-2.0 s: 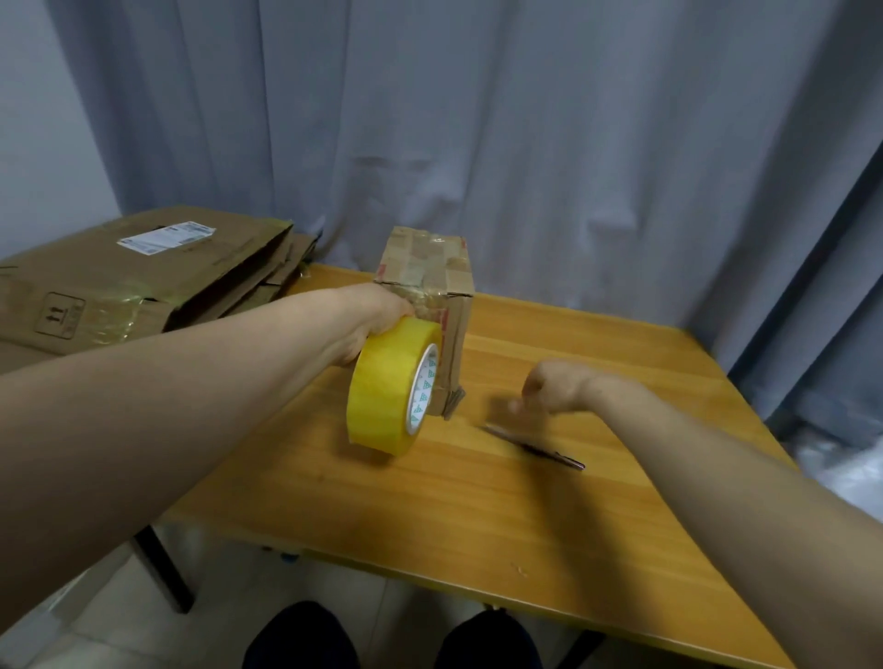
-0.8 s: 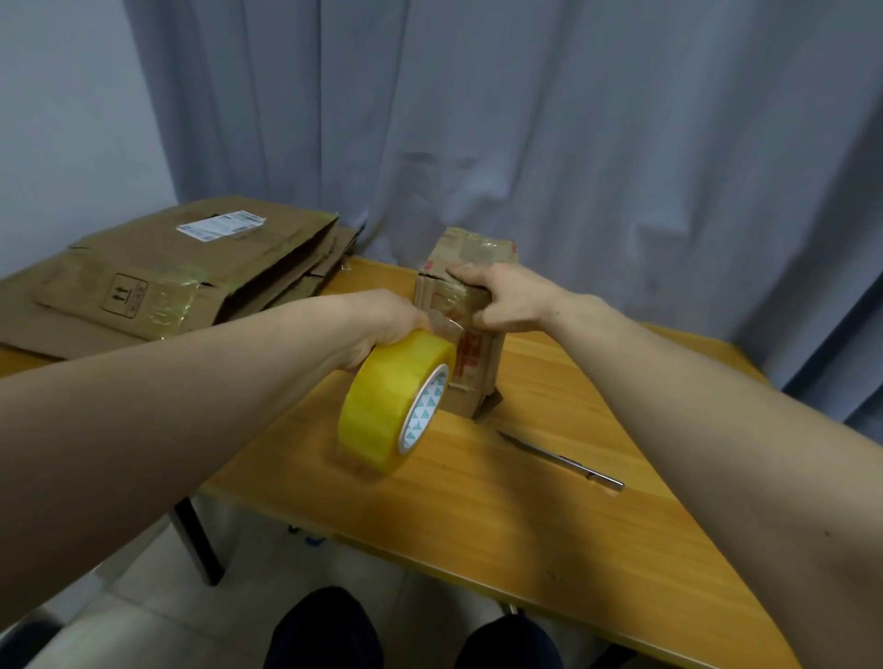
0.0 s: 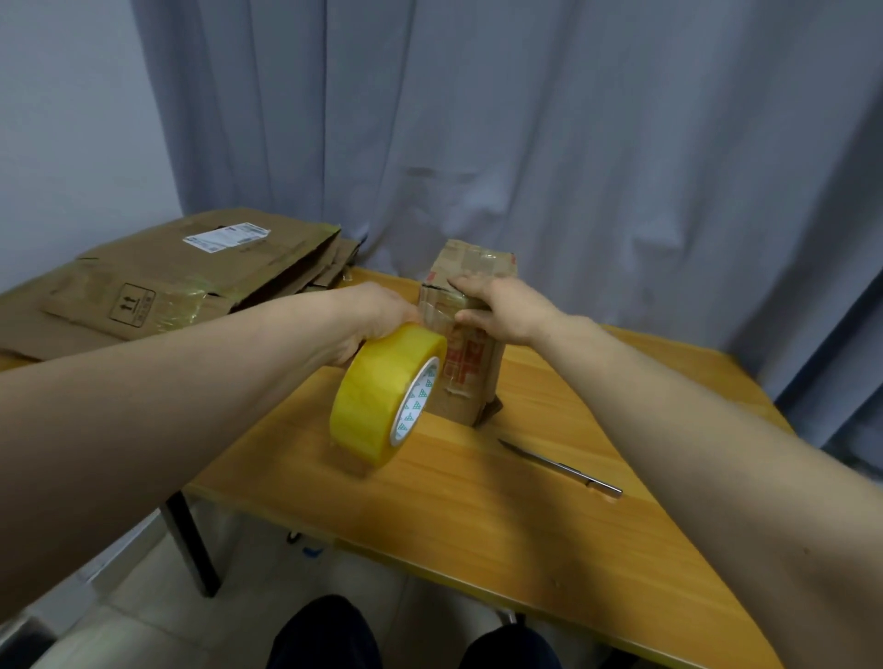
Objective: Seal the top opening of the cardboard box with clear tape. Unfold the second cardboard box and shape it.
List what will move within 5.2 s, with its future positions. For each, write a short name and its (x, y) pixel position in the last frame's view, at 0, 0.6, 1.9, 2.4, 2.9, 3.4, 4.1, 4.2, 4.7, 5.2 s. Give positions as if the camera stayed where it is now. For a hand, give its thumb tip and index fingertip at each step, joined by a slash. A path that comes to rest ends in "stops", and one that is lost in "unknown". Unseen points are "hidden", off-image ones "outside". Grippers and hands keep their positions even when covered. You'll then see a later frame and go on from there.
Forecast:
roll of yellowish clear tape: (388, 393) (412, 381) (440, 447) (460, 449) (702, 417) (665, 457) (617, 469) stops
small cardboard box with red print: (466, 335) (472, 324) (472, 324) (472, 324) (472, 324) (472, 324) (451, 333) (444, 324) stops
left hand: (432, 314)/(426, 318) (442, 293)/(438, 300) (441, 380)/(442, 387) (462, 380)/(463, 393) (675, 387)/(624, 359) (622, 397)/(614, 389) (455, 285)/(446, 252) (459, 281)/(450, 254) (451, 298)/(442, 264) (428, 268)/(429, 263)
right hand: (456, 314)/(453, 274) (448, 298)/(460, 305) (448, 373)/(447, 371) (475, 374)/(475, 376) (733, 356)/(731, 376) (686, 460)/(677, 434) (474, 309)/(489, 261) (460, 319)/(472, 266) (447, 309)/(460, 268) (431, 276)/(445, 271)

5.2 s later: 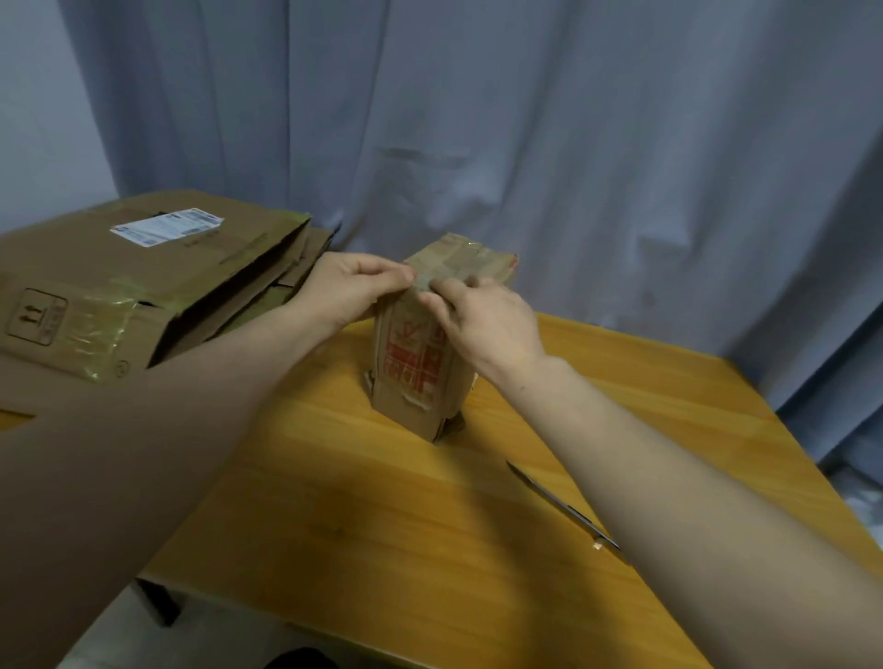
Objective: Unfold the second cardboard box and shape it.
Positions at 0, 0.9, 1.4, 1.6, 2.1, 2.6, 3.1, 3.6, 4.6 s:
small cardboard box with red print: (433, 339) (444, 357) (412, 373) (387, 382) (372, 390) (371, 392) (367, 385) (378, 365) (407, 391)
left hand: (415, 279)/(416, 271) (438, 293)/(404, 276) (365, 302)/(361, 279) (435, 330)/(404, 292) (420, 385)/(380, 298) (417, 386)/(377, 301) (319, 318)/(284, 317) (305, 351)/(279, 372) (330, 435)/(291, 393)
right hand: (419, 290)/(434, 281) (456, 280)/(440, 291) (489, 305)/(487, 336) (467, 330)/(467, 359) (452, 317)/(467, 342) (452, 316)/(476, 366) (431, 329)/(447, 363) (467, 402)/(468, 345) (482, 449)/(489, 450)

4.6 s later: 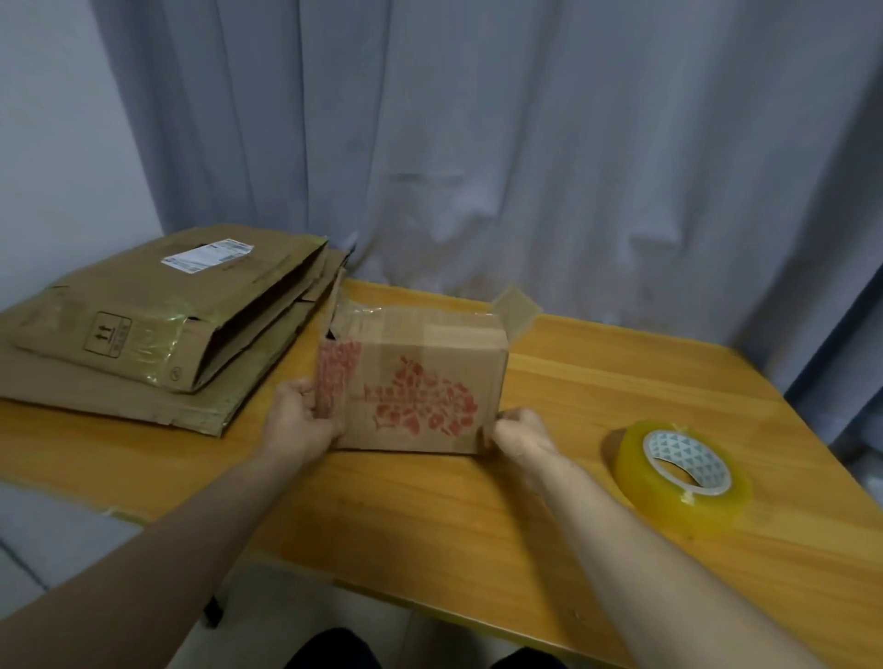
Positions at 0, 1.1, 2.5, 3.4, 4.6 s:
small cardboard box with red print: (413, 378) (426, 379) (525, 354) (672, 322) (672, 322)
larger narrow cardboard box with white label and arrows: (177, 299) (177, 299) (177, 299) (177, 299) (314, 327)
left hand: (350, 420)/(315, 388) (403, 335)/(393, 310) (499, 290)/(502, 315) (464, 291)/(461, 298) (188, 324)/(145, 335)
right hand: (483, 430)/(488, 429) (459, 357)/(452, 302) (526, 315)/(508, 292) (507, 311)/(493, 288) (421, 301)/(416, 304)

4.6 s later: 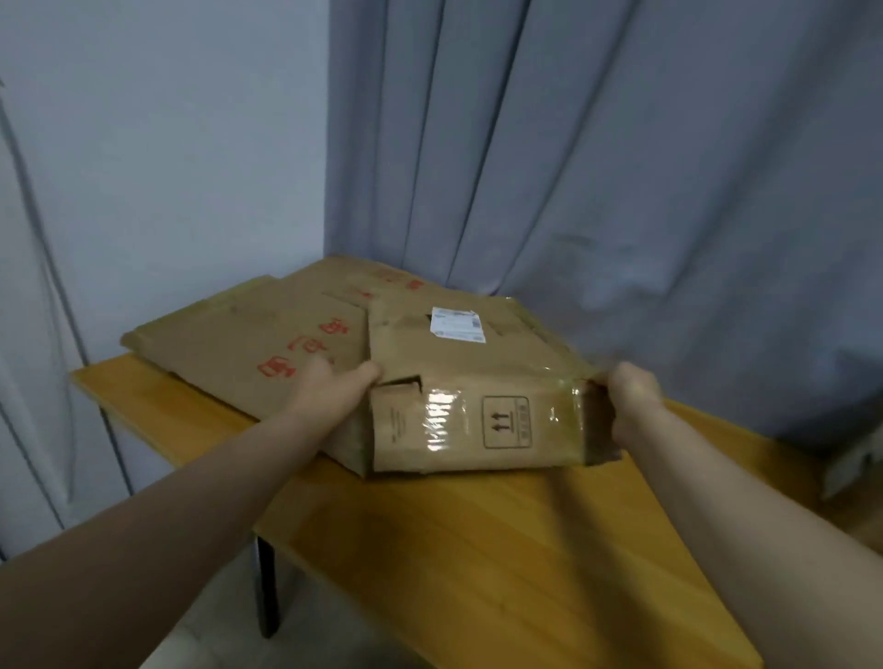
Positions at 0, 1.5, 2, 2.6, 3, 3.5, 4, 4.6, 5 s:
larger narrow cardboard box with white label and arrows: (480, 383) (804, 549) outside (882, 573) (827, 494) (733, 441) (751, 437) (681, 433) (665, 434)
left hand: (380, 362)/(333, 359) (779, 340)/(629, 375) (752, 294)/(621, 380) (762, 471)/(705, 456) (705, 416)/(646, 396) (589, 329)/(609, 294) (582, 352)/(602, 336) (611, 313)/(551, 314) (553, 308)/(538, 301)
right hand: (599, 381)/(590, 382) (776, 367)/(740, 357) (720, 422)/(700, 425) (742, 323)/(707, 351) (715, 329)/(668, 275) (689, 308)/(674, 269) (771, 315)/(824, 357) (742, 320)/(751, 285) (712, 336)/(701, 332)

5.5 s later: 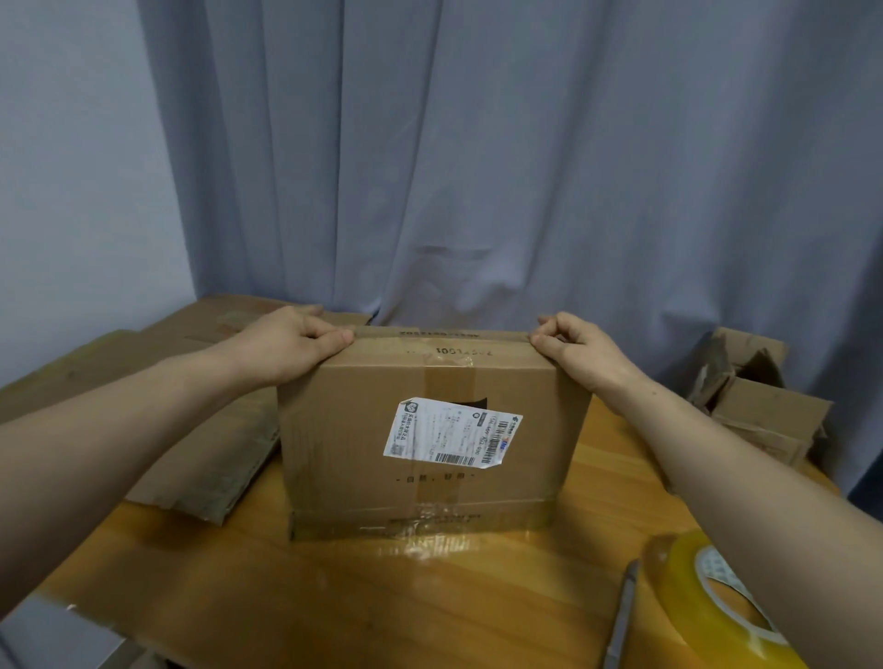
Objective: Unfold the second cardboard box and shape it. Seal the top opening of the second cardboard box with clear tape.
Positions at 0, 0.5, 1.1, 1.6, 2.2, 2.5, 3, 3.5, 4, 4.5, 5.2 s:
roll of yellowish clear tape: (724, 604) (724, 604) (724, 604) (724, 604) (724, 604) (761, 623) (790, 579) (733, 398) (711, 385) (789, 360) (814, 348)
larger narrow cardboard box with white label and arrows: (433, 432) (437, 431) (440, 427) (439, 426) (434, 430) (439, 441) (440, 445) (428, 449) (412, 462) (438, 472) (438, 472)
left hand: (357, 330)/(362, 348) (364, 327)/(367, 320) (416, 374)/(408, 318) (364, 321)/(357, 312) (460, 343)/(442, 321) (494, 378)/(452, 330) (484, 400)/(453, 354) (456, 398)/(438, 359) (419, 398)/(432, 344) (538, 273)/(548, 313) (613, 326)/(606, 328)
right hand: (530, 337)/(529, 344) (441, 355)/(429, 333) (489, 365)/(482, 327) (503, 364)/(499, 328) (620, 360)/(607, 350) (684, 593)/(727, 597) (717, 520)/(733, 512) (774, 296)/(761, 325) (741, 332)/(698, 345) (825, 261)/(846, 326) (873, 251)/(770, 282)

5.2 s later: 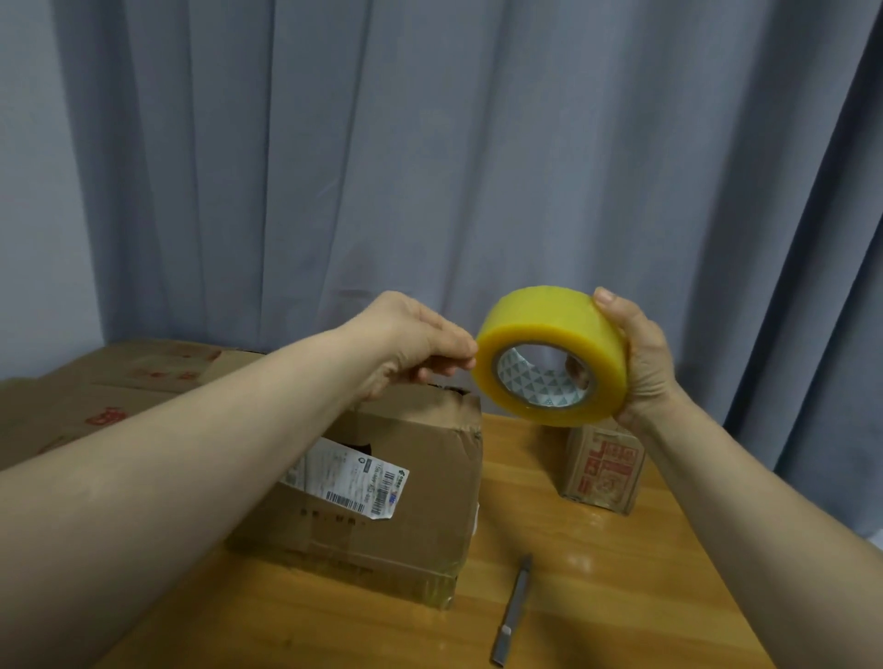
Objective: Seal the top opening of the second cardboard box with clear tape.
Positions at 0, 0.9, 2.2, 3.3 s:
roll of yellowish clear tape: (549, 356) (573, 379) (577, 385) (624, 349)
left hand: (475, 352)/(471, 354) (521, 370)/(514, 385) (569, 346)/(560, 342) (519, 251)/(521, 268)
right hand: (600, 300)/(570, 319) (578, 331)/(572, 339) (564, 318)/(567, 331) (639, 287)/(602, 324)

